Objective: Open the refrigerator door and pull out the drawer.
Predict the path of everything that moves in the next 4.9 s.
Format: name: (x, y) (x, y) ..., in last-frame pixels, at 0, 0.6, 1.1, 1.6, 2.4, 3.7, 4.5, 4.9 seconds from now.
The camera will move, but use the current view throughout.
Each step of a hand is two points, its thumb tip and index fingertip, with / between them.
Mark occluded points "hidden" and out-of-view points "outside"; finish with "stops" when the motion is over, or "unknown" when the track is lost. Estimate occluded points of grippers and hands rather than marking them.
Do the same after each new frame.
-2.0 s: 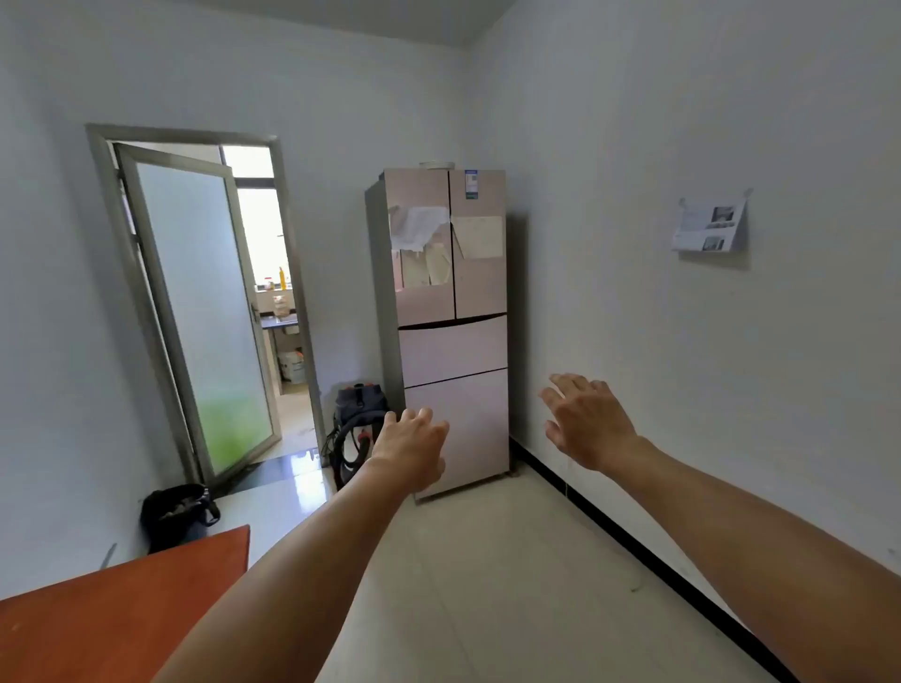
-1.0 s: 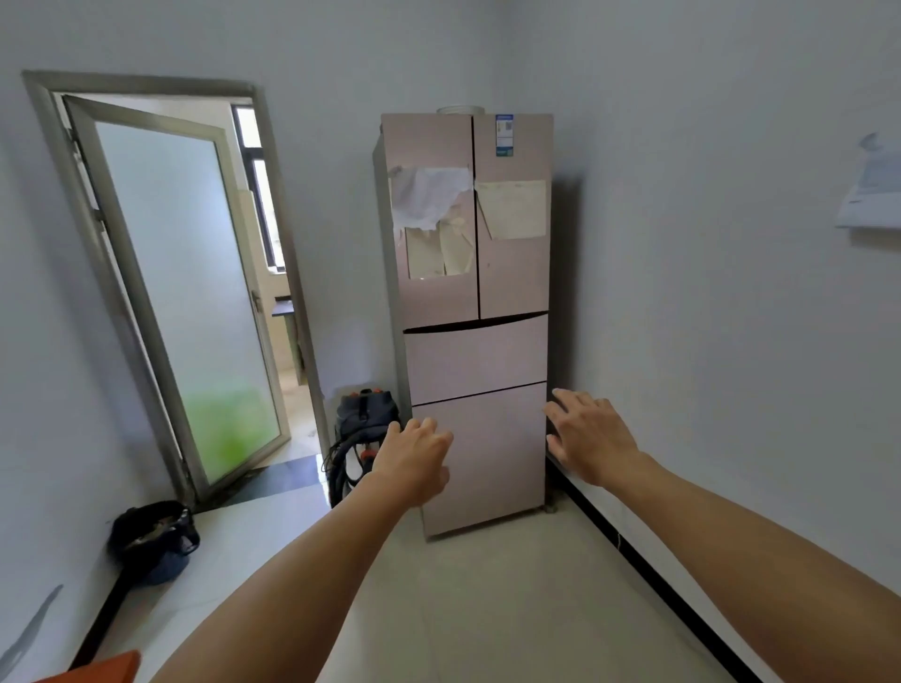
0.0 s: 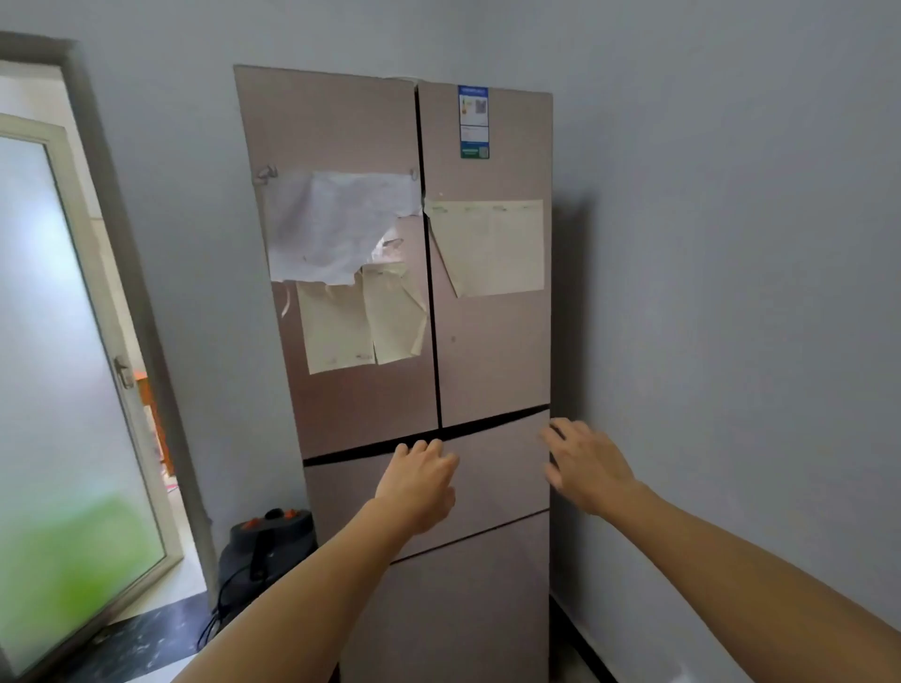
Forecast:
right refrigerator door with blue label: (487, 253) (487, 253) (490, 298) (492, 292) (565, 281) (595, 251) (551, 317) (551, 317)
left refrigerator door with torn papers: (349, 260) (349, 260) (349, 260) (349, 260) (349, 260) (349, 260) (347, 283) (338, 307)
left hand: (452, 482)/(450, 460) (436, 391)/(440, 384) (432, 369)/(447, 357) (438, 378)/(452, 363) (515, 327)/(506, 308) (626, 285)/(614, 282) (398, 409)/(403, 421) (368, 425)/(382, 440)
right hand: (546, 462)/(545, 435) (484, 414)/(493, 407) (498, 401)/(490, 416) (501, 401)/(485, 415) (606, 390)/(598, 396) (634, 371)/(637, 372) (487, 375)/(478, 365) (419, 344)/(427, 332)

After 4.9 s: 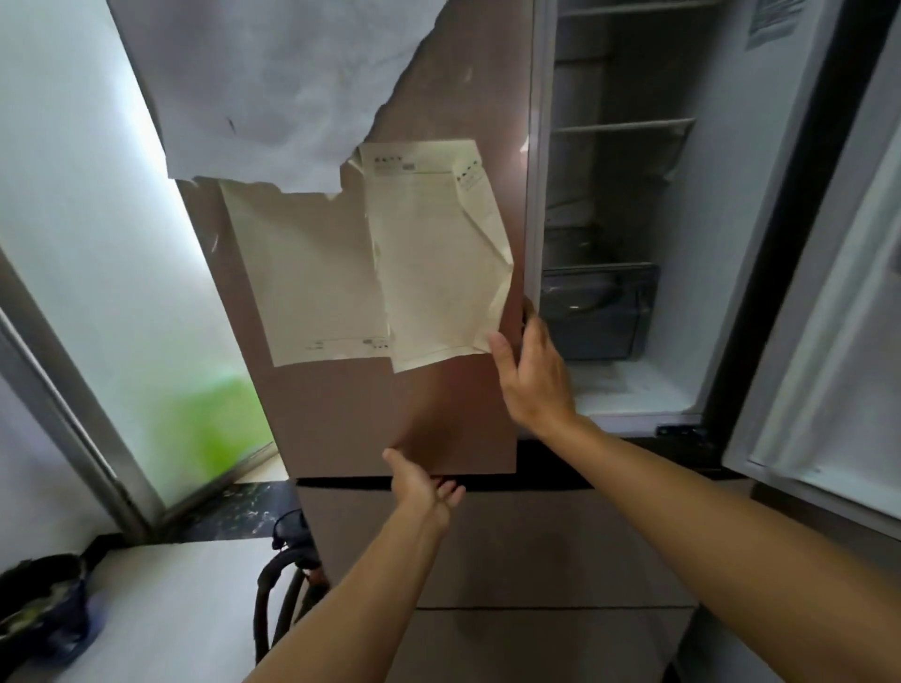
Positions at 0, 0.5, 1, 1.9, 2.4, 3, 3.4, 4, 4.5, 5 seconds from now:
left refrigerator door with torn papers: (352, 232) (366, 244) (341, 256) (95, 216) (101, 228) (106, 276) stops
clear refrigerator drawer: (594, 313) (594, 313) (594, 313) (594, 313) (594, 313) (594, 313) (594, 313) (594, 313) (507, 310) (534, 366)
left hand: (391, 447)/(420, 463) (397, 448)/(436, 461) (377, 512)/(408, 516) (69, 639)/outside outside (41, 509)/(43, 471) (424, 398)/(422, 381) (452, 300)/(453, 266) (430, 312)/(447, 285) (425, 343)/(445, 326)
right hand: (492, 328)/(520, 297) (493, 338)/(524, 304) (475, 477)/(498, 387) (249, 587)/(290, 520) (174, 577)/(191, 533) (320, 486)/(340, 440) (554, 355)/(563, 347) (584, 267)/(577, 286) (588, 266)/(576, 280) (623, 294)/(611, 311)

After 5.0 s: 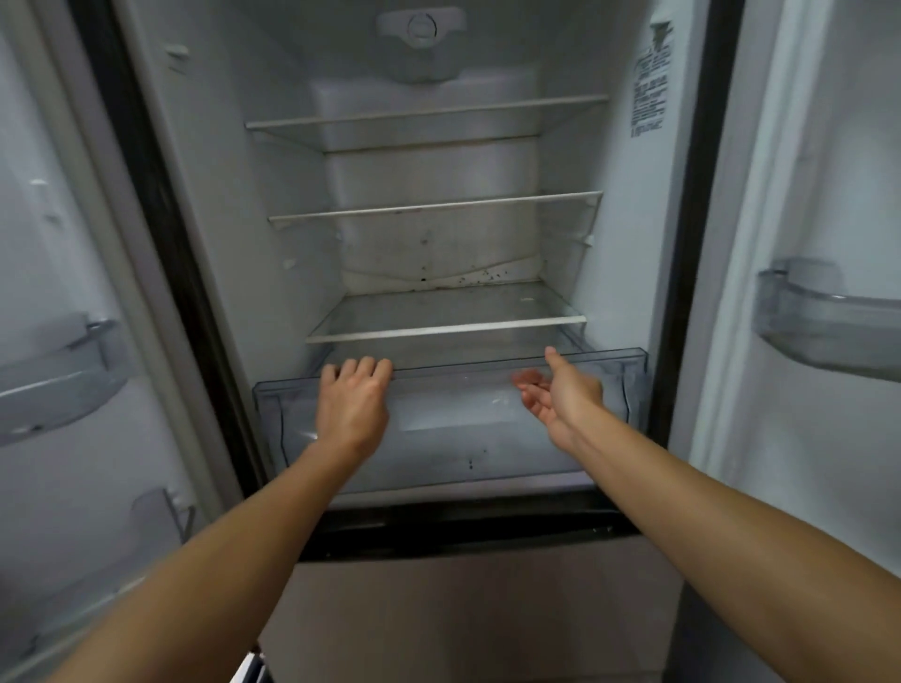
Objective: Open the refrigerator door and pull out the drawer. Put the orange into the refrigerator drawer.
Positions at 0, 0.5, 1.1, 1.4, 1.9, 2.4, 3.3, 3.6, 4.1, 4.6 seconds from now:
clear refrigerator drawer: (458, 427) (454, 466) (353, 592) stops
left hand: (359, 405)/(378, 388) (366, 446)/(378, 386) outside outside unknown
right hand: (544, 351)/(537, 367) (541, 395)/(536, 413) (295, 598)/(305, 585) outside unknown

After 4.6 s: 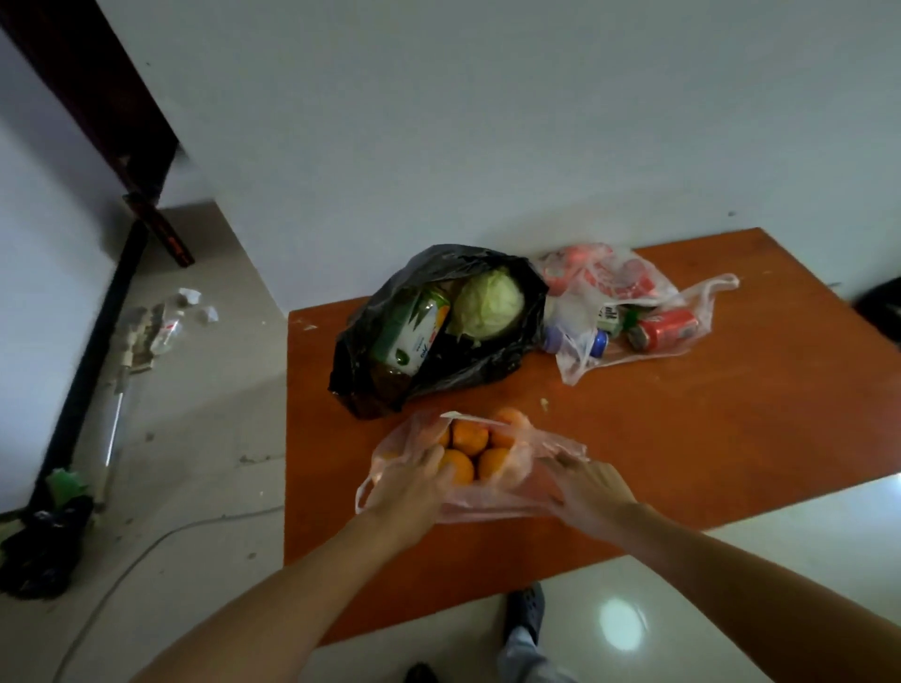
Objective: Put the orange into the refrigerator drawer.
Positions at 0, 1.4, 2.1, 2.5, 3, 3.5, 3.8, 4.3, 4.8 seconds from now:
clear plastic bag of oranges: (472, 468) (467, 455) (487, 450) stops
orange: (469, 437) (474, 432) (501, 402) (692, 465) outside outside hidden hidden hidden
orange: (508, 428) (502, 432) (586, 393) (844, 527) hidden hidden hidden hidden hidden
left hand: (428, 497)/(445, 462) (480, 457)/(468, 407) (507, 429)/(506, 367) (679, 499)/(724, 422) outside unknown
right hand: (538, 498)/(533, 457) (504, 447)/(482, 408) (565, 414)/(585, 355) (793, 550)/(867, 473) unknown

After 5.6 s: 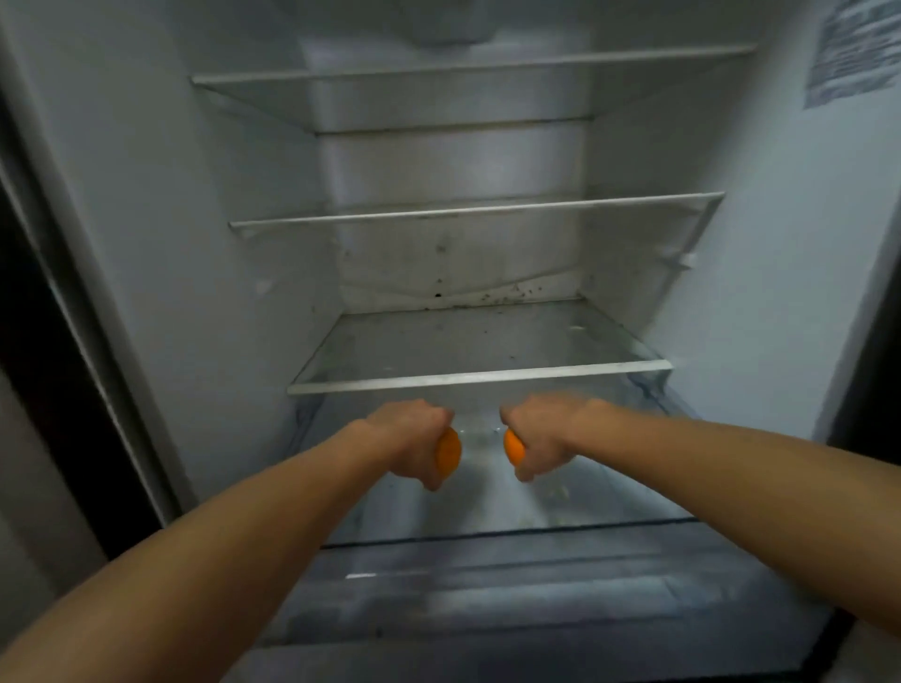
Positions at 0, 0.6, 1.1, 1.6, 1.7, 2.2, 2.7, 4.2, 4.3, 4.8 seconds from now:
orange: (445, 451) (459, 438) (453, 446) stops
orange: (518, 446) (494, 434) stops
left hand: (439, 480)/(442, 430) (460, 455)/(452, 409) (438, 455)/(429, 428) outside outside unknown
right hand: (520, 473)/(514, 429) (497, 452)/(491, 407) (536, 448)/(534, 405) outside/(460, 630) outside unknown

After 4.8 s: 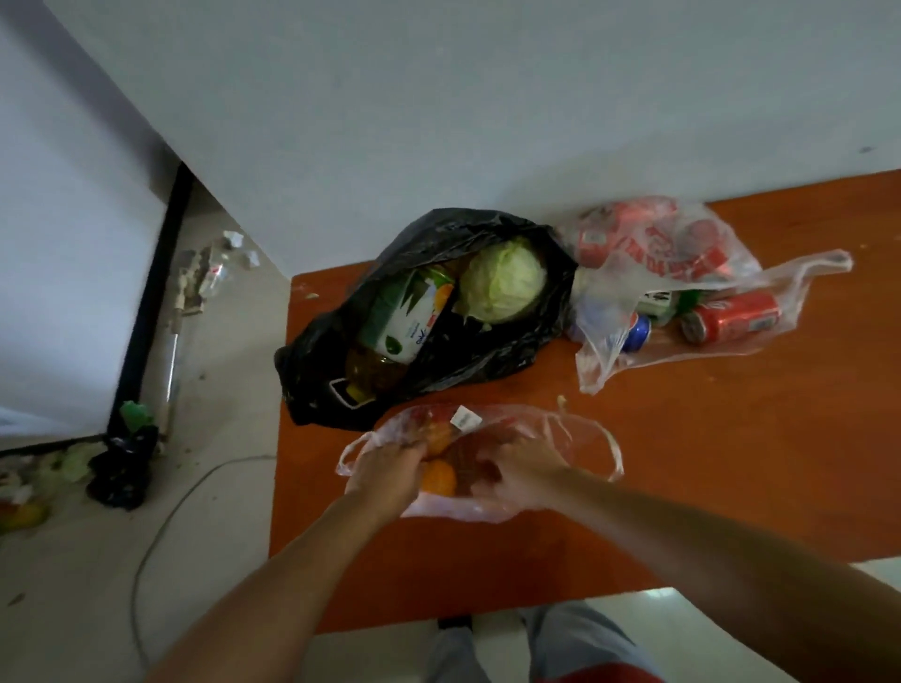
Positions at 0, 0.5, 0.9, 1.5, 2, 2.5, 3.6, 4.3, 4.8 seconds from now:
clear plastic bag of oranges: (476, 459) (475, 501) (475, 501) (475, 501) hidden hidden hidden hidden hidden
orange: (436, 477) (444, 542) (469, 485) outside outside hidden hidden hidden hidden
orange: (486, 473) (500, 518) (553, 486) outside hidden hidden hidden hidden hidden
left hand: (425, 456)/(428, 451) (428, 573)/(454, 508) (470, 521)/(488, 453) outside outside unknown
right hand: (472, 487)/(471, 458) (486, 551)/(484, 481) (524, 516)/(547, 450) outside unknown

